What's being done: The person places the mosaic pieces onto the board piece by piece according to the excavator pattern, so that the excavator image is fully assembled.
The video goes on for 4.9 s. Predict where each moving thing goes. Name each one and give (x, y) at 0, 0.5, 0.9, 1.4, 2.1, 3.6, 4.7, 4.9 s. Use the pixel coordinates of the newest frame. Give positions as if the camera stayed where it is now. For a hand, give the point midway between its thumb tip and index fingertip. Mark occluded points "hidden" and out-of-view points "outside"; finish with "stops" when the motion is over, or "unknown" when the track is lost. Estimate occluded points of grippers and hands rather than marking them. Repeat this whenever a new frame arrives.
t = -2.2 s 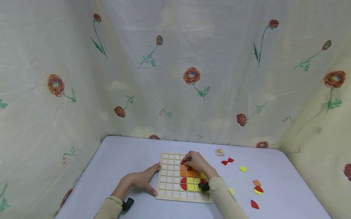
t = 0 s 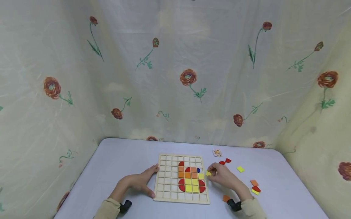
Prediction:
yellow square tile: (208, 174) (189, 163) stops
red quarter-circle tile: (222, 163) (222, 163) (222, 163) (222, 163) (222, 163) (194, 162) stops
right hand: (209, 171) (191, 160) (189, 160) (194, 157) (223, 160) (194, 160) (221, 158) (232, 161)

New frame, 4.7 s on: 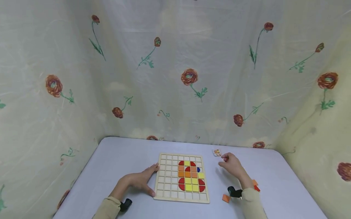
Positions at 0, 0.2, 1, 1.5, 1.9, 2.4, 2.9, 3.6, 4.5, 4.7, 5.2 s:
yellow square tile: hidden hidden (225, 167) (190, 167) (177, 170) stops
orange square tile: (226, 198) (226, 198) (226, 198) (226, 198) (226, 198) (226, 198) (226, 198) hidden (216, 190) (202, 182) (173, 168)
right hand: (221, 158) (232, 161) (226, 165) (192, 164) (180, 166) (178, 165) (179, 164) (212, 187) (215, 185) (202, 177) (176, 165)

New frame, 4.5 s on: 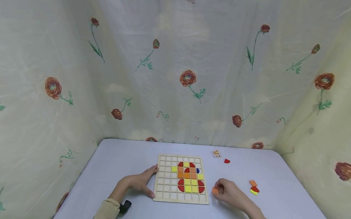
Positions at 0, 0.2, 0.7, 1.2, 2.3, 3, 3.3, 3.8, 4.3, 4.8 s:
orange square tile: (216, 191) (201, 183) (172, 170) (169, 169) stops
red quarter-circle tile: (227, 161) (227, 161) (227, 161) (227, 161) hidden hidden (225, 166) (223, 167) (217, 166) (177, 167)
right hand: (214, 186) (202, 178) (175, 166) (171, 165) (214, 156) (226, 161) (227, 162) (225, 164) (218, 164) (181, 164)

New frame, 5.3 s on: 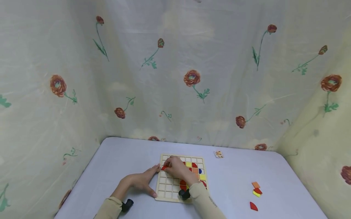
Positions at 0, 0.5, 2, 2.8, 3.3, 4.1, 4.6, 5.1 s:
orange square tile: (256, 185) (256, 185) (256, 185) (202, 174) (167, 175) (163, 174) stops
right hand: (168, 164) (169, 163) (254, 180) (204, 170) (171, 172) (167, 169) (172, 167) (213, 172)

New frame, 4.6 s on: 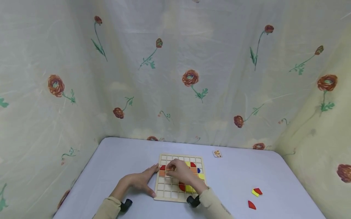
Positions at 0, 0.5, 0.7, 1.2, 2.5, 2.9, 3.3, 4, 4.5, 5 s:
yellow square tile: (255, 193) (255, 193) (255, 193) (255, 192) (172, 181) (162, 179) stops
red quarter-circle tile: (258, 191) (258, 191) (258, 191) (258, 191) (258, 191) (258, 191) (258, 191) (258, 191) (259, 186) (258, 184)
right hand: (171, 167) (211, 171) (229, 177) (254, 188) (176, 177) (166, 175) (166, 175) (219, 184) (254, 181) (255, 181)

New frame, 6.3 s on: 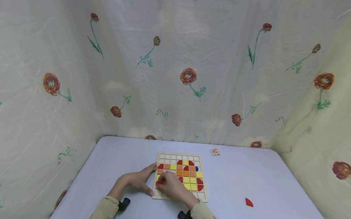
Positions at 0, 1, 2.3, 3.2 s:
red quarter-circle tile: (249, 203) (249, 203) (246, 198) (178, 185)
right hand: (161, 180) (193, 185) (244, 193) (179, 181)

